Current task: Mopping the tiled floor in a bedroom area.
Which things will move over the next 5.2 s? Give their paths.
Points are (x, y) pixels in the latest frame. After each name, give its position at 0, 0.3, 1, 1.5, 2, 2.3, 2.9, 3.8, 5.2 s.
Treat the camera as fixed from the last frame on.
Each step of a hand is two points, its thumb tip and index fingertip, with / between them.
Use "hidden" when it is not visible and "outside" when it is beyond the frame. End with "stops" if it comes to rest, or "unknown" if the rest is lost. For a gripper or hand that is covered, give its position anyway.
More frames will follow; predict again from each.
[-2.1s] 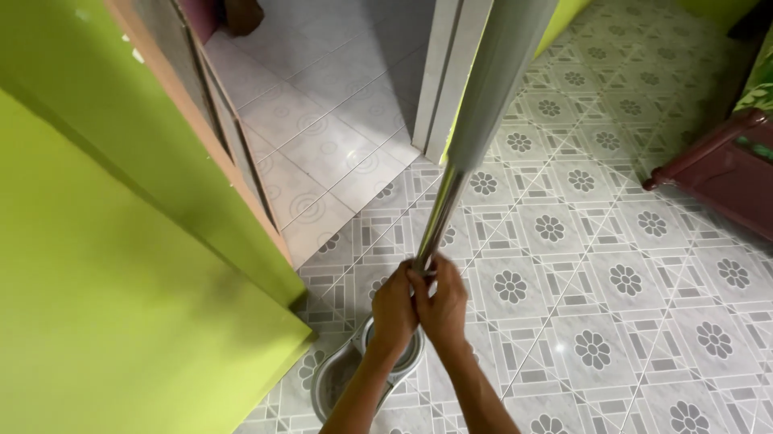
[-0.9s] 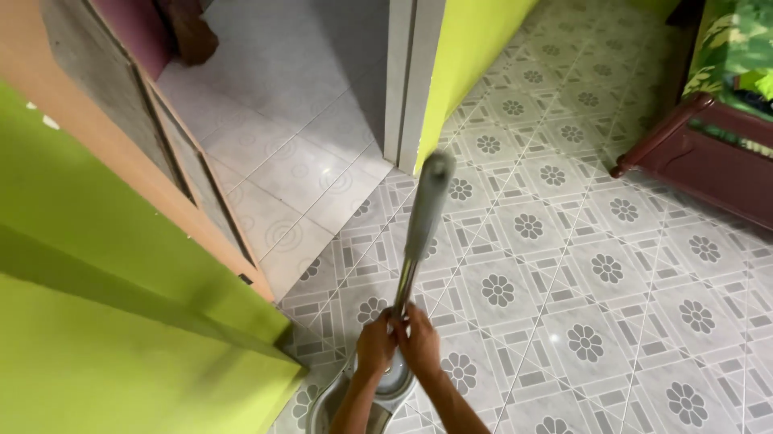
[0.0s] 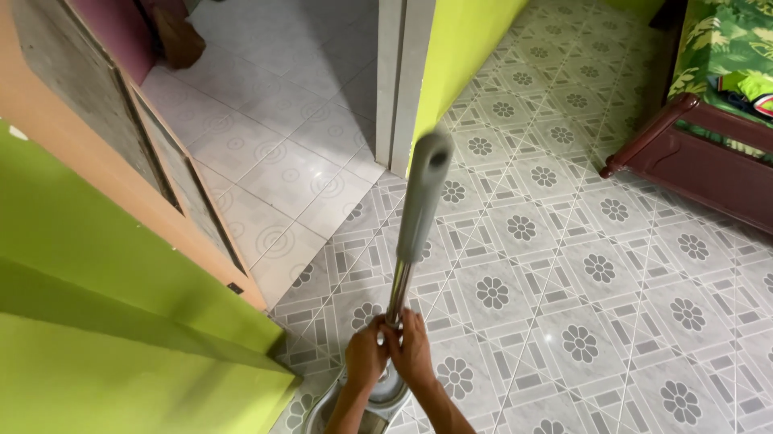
spin mop with grey and steel handle: (400, 287) (403, 347) (491, 383) outside outside outside outside outside outside
left hand: (391, 334)/(389, 319) (403, 363)/(396, 352) (427, 383)/(424, 373) outside outside outside outside outside outside
right hand: (385, 327)/(393, 315) (392, 364)/(395, 349) (459, 419)/(466, 401) outside outside outside outside outside outside

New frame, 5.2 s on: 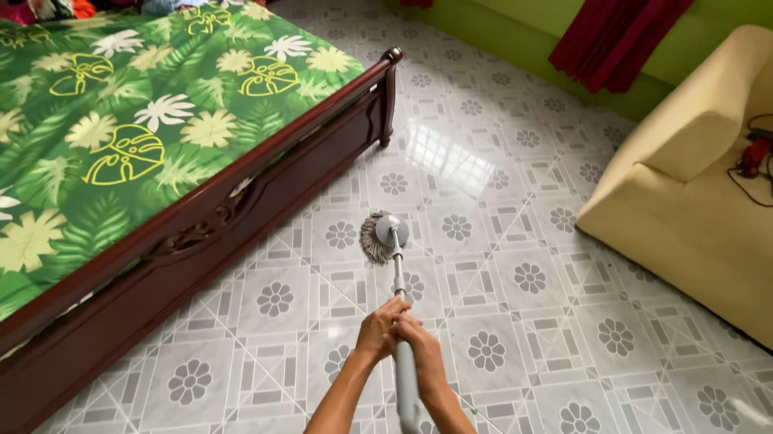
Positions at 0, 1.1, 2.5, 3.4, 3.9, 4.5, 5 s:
spin mop with grey and steel handle: (401, 316) (423, 131) (482, 19) outside outside outside outside
left hand: (406, 322)/(407, 301) (427, 143)/(428, 141) (482, 35)/(481, 31) outside outside outside outside
right hand: (392, 340)/(389, 326) (420, 133)/(420, 130) (482, 15)/(482, 10) outside outside outside outside

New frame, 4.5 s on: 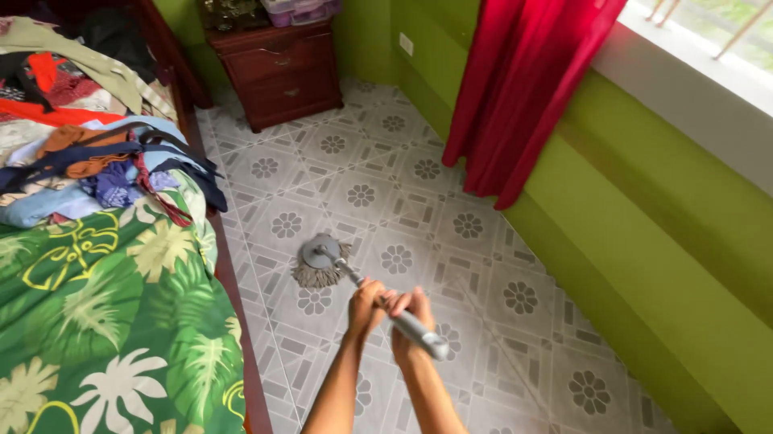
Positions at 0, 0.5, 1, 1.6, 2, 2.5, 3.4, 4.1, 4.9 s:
spin mop with grey and steel handle: (377, 299) (378, 239) (423, 181) (409, 165) (364, 109) (339, 63) (328, 81) (264, 79) (238, 78)
left hand: (391, 292)/(379, 299) (389, 238)/(386, 239) (431, 184)/(424, 190) (414, 174)/(412, 175) (374, 121)/(372, 122) (347, 73)/(345, 75) (335, 92)/(337, 89) (265, 75)/(265, 76) (241, 79)/(247, 82)
right hand: (421, 289)/(401, 314) (403, 220)/(385, 240) (453, 161)/(438, 182) (440, 148)/(429, 167) (389, 82)/(379, 97) (359, 34)/(351, 50) (332, 76)/(332, 76) (261, 85)/(265, 80) (225, 76)/(235, 76)

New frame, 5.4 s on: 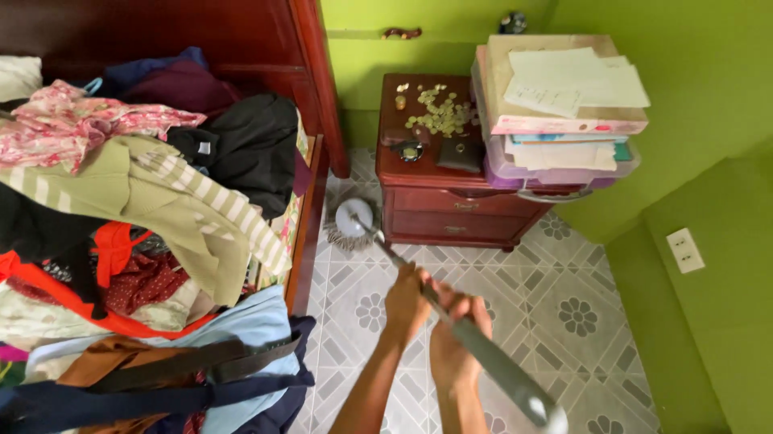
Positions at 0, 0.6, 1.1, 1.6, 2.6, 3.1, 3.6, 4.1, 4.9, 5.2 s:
spin mop with grey and steel handle: (425, 291) (401, 274) (386, 313) (431, 317) outside outside outside outside outside outside
left hand: (433, 281)/(426, 282) (411, 268)/(404, 263) (400, 303)/(396, 304) (432, 309)/(426, 306) (550, 405)/(543, 399) outside (561, 393)/(555, 389) (569, 416)/(558, 407) outside outside
right hand: (477, 295)/(458, 310) (449, 283)/(425, 301) (436, 324)/(406, 346) (515, 341)/(491, 351) outside outside outside outside outside outside

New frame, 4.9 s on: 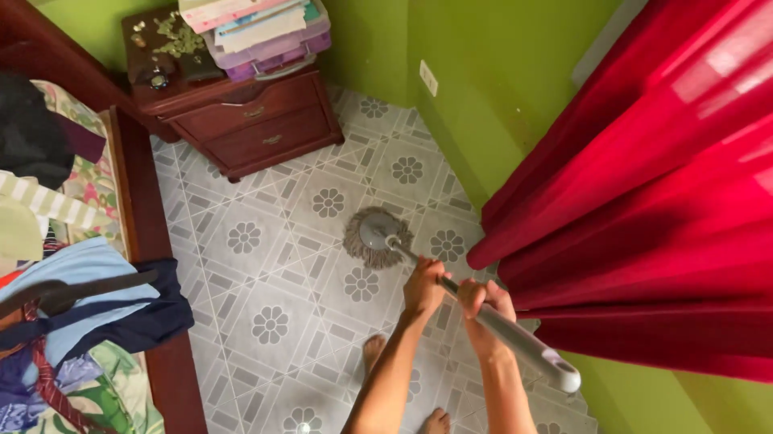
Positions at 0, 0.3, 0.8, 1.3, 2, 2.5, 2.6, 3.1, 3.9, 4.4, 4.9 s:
spin mop with grey and steel handle: (447, 285) (419, 279) (432, 277) (470, 296) (428, 217) (466, 249) (480, 268) (539, 323) (470, 252) (475, 315) outside
left hand: (449, 274)/(440, 275) (426, 273)/(418, 272) (436, 268)/(425, 270) (467, 281)/(458, 283) (415, 206)/(419, 203) (450, 240)/(452, 236) (467, 256)/(467, 250) (526, 306)/(511, 307) (467, 250)/(463, 243) (465, 300)/(465, 297) outside
right hand: (495, 286)/(479, 318) (456, 279)/(442, 306) (483, 275)/(463, 303) (521, 293)/(503, 319) (451, 189)/(439, 230) (513, 225)/(497, 271) (531, 248)/(518, 296) (611, 313)/(591, 360) (500, 252)/(493, 282) (537, 330)/(522, 366) outside

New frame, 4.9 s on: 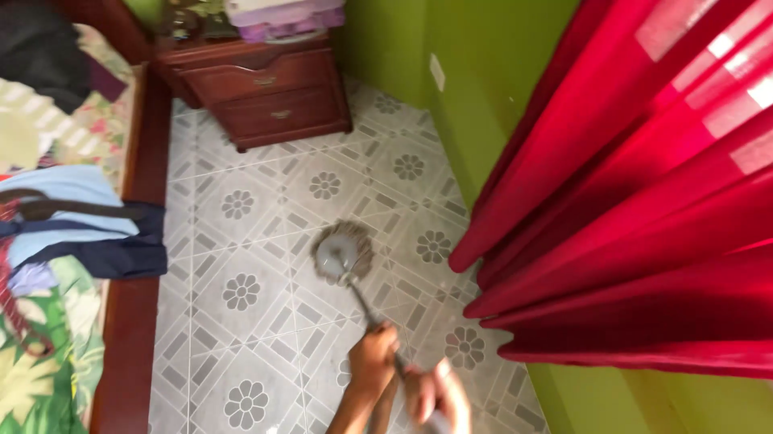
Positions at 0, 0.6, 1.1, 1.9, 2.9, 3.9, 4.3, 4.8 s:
spin mop with grey and steel handle: (389, 350) (350, 334) (305, 264) (309, 293) outside outside outside outside
left hand: (390, 346)/(392, 343) (350, 319)/(353, 317) (311, 258)/(311, 255) (317, 285)/(316, 282) outside outside/(468, 426) outside outside/(577, 425)
right hand: (445, 369)/(428, 414) (398, 334)/(378, 378) (338, 240)/(323, 273) (331, 275)/(319, 310) outside outside outside outside

